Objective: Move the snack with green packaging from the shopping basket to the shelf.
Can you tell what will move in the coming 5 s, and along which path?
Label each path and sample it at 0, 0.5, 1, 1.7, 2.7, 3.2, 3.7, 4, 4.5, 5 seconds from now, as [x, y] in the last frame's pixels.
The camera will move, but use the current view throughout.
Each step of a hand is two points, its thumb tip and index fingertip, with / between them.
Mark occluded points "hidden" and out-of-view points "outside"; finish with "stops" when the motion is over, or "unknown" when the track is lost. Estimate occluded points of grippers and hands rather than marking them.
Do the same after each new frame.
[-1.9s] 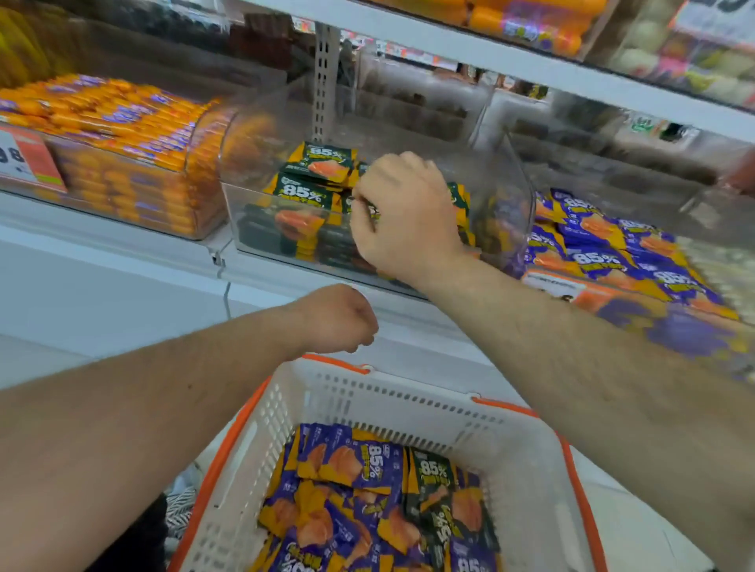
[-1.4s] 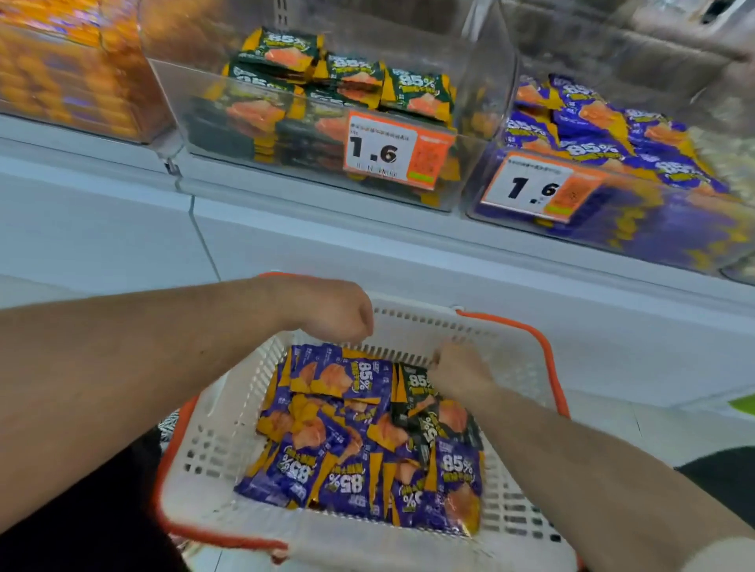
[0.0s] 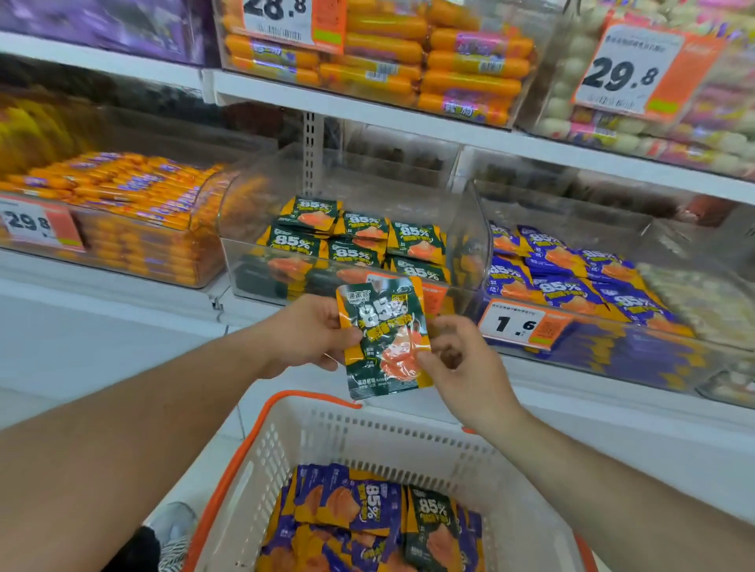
green snack packet: [385, 337] [376, 215] [359, 221] stops
green snack packet: [433, 528] [433, 528] [433, 528] [433, 528] [431, 512] [430, 515] [386, 452] [364, 383] [379, 298] [409, 216]
left hand: [357, 336]/[360, 338] [312, 253]/[325, 259] [314, 273]/[328, 277] [353, 313]/[363, 322] [375, 449]/[382, 456] [368, 455]/[376, 461] [366, 434]/[348, 444] [362, 384]/[368, 388] [362, 311]/[370, 300] [346, 270]/[351, 268]
right hand: [417, 352]/[428, 330] [398, 235]/[394, 213] [376, 230]/[369, 224] [379, 223]/[376, 220] [386, 540]/[446, 507] [391, 545]/[450, 520] [380, 474]/[407, 455] [348, 428]/[373, 372] [352, 363]/[393, 313] [385, 229]/[429, 209]

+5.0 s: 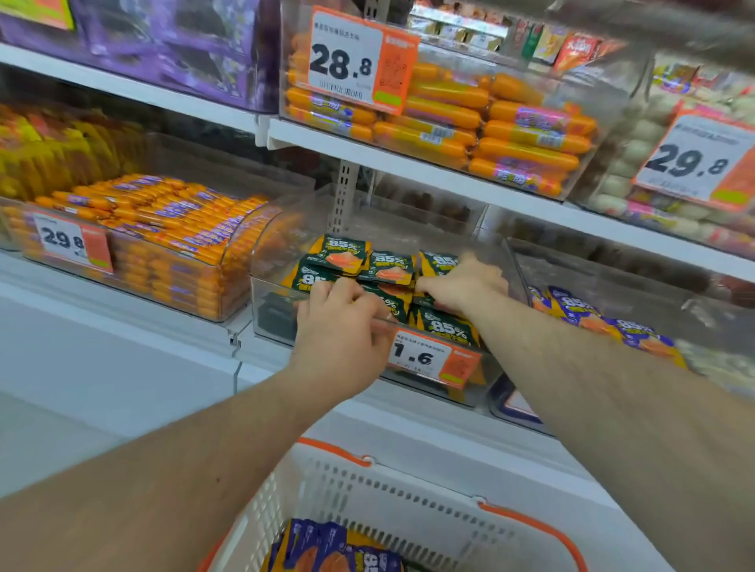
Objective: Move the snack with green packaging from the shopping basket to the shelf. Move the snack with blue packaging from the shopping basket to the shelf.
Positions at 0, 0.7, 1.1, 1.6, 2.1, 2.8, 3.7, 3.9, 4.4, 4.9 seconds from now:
green snack packet: [441, 269] [437, 279] [445, 287] stops
green snack packet: outside outside outside outside outside [386, 463] [332, 277] [312, 286] stops
left hand: [379, 327]/[381, 322] [381, 336]/[386, 318] [391, 456]/[397, 462] [385, 538]/[387, 545] [374, 534]/[379, 541] [359, 452]/[377, 446] [331, 350]/[342, 344] [339, 353]/[350, 339] [346, 356]/[356, 343] [407, 498]/[410, 496]
right hand: [416, 281]/[461, 263] [411, 286]/[449, 292] [429, 368]/[436, 380] outside outside [357, 494]/[404, 418] [359, 269]/[362, 267] [337, 286]/[332, 278] [339, 285]/[339, 288] [434, 447]/[428, 448]

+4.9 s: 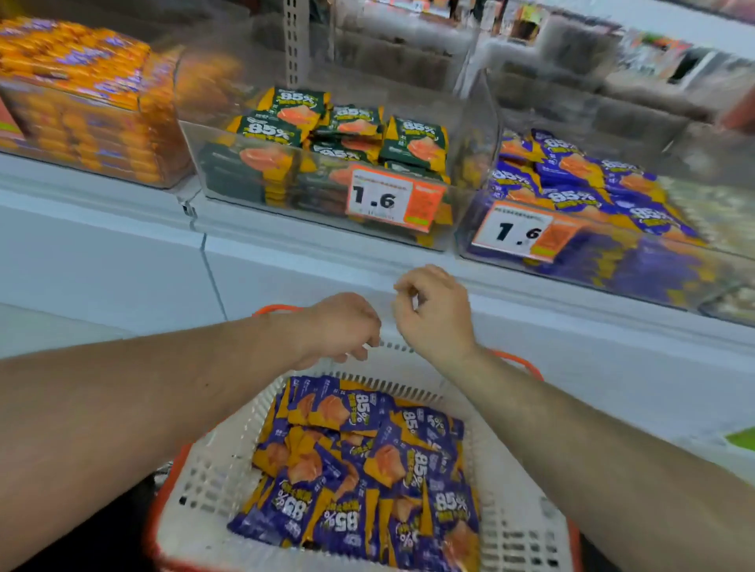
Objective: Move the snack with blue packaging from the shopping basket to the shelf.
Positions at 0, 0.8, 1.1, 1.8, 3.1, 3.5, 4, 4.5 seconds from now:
blue snack packet: [454, 522] [457, 528] [454, 507] [537, 341] [578, 159] [607, 178] [589, 199] [591, 204]
left hand: [378, 334]/[382, 334] [390, 386]/[403, 386] [396, 383]/[406, 383] [484, 306]/[487, 297] [506, 154]/[511, 94] [507, 161]/[510, 94] [513, 168]/[508, 105] [405, 363]/[416, 348]
right hand: [403, 290]/[398, 293] [451, 499]/[452, 482] [460, 469]/[452, 476] [500, 287]/[499, 286] [580, 164]/[592, 155] [607, 179]/[615, 172] [622, 193]/[626, 187] [441, 429]/[434, 425]

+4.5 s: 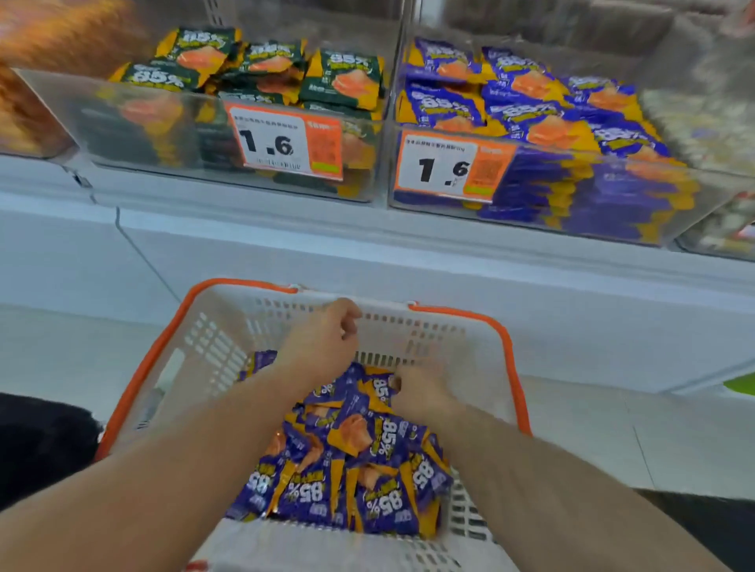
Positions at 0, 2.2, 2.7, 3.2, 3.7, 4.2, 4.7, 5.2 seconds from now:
blue snack packet: [372, 436] [631, 138] [631, 137] [639, 143] stops
blue snack packet: [385, 495] [385, 495] [385, 495] [385, 495] [385, 495] [391, 480] [405, 334] [427, 302]
left hand: [347, 329]/[360, 313] [493, 224]/[501, 145] [488, 229]/[501, 146] [408, 293]/[420, 263] [360, 365]/[371, 357] [362, 372]/[372, 365] [390, 337]/[394, 356] [407, 292]/[396, 261]
right hand: [402, 395]/[397, 391] [648, 130]/[643, 122] [661, 140]/[661, 142] [460, 234]/[451, 235] [406, 436]/[406, 437] [414, 438]/[406, 435] [436, 366]/[438, 326] [473, 310]/[468, 281]

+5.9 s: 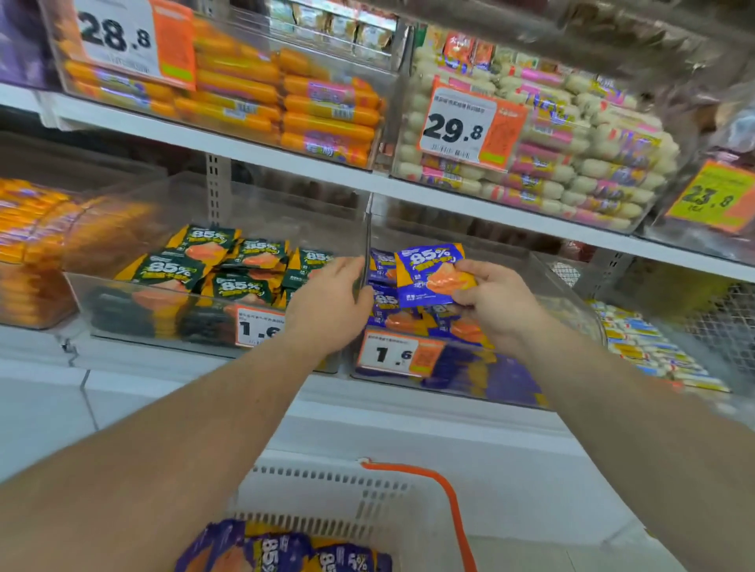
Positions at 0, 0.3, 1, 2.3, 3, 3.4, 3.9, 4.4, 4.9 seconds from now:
blue snack packet: [432, 275] [399, 260] [392, 266] stops
blue snack packet: hidden hidden hidden outside outside [380, 529] [374, 390] [447, 305] [457, 276]
left hand: [371, 280]/[365, 250] [366, 285]/[364, 258] [366, 288]/[361, 266] [303, 515]/[312, 508] [324, 532]/[339, 516] [361, 532]/[354, 531] [372, 407]/[374, 389] [393, 324]/[356, 298] [386, 298]/[371, 249]
right hand: [452, 300]/[452, 269] [415, 274]/[417, 250] [393, 280]/[402, 258] outside outside [364, 471]/[360, 471] [394, 429]/[412, 424] [469, 336]/[463, 308] [482, 274]/[477, 267]

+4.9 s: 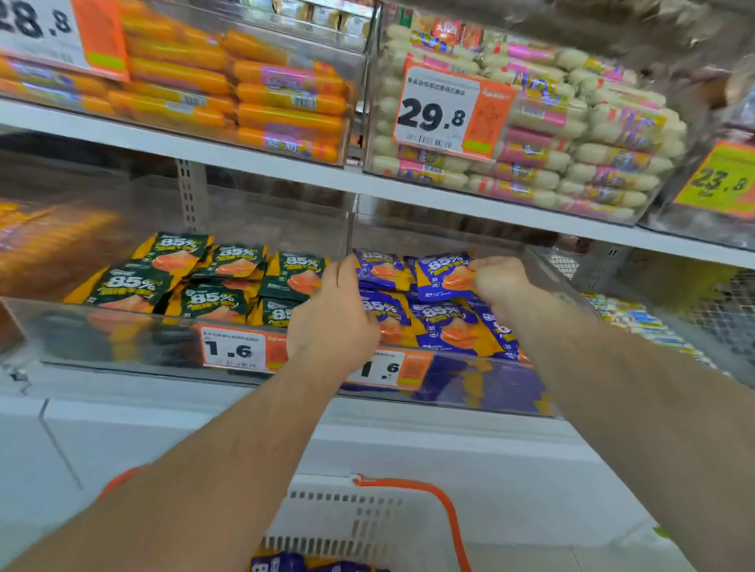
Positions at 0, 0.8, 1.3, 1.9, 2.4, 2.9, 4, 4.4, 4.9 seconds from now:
blue snack packet: [447, 276] [431, 275] stops
blue snack packet: hidden hidden hidden outside outside outside [476, 304] [498, 273] [485, 286]
left hand: [368, 305]/[350, 252] [374, 302]/[347, 248] [376, 310]/[352, 256] [298, 552]/[312, 532] [297, 565]/[311, 549] [329, 545]/[306, 512] [416, 310]/[417, 294] [398, 305]/[377, 270] [397, 314]/[375, 283]
right hand: [474, 273]/[469, 265] [421, 296]/[448, 284] [420, 292]/[419, 297] outside outside [391, 533]/[369, 537] [452, 354]/[491, 323] [481, 283]/[523, 275] [472, 302]/[496, 312]

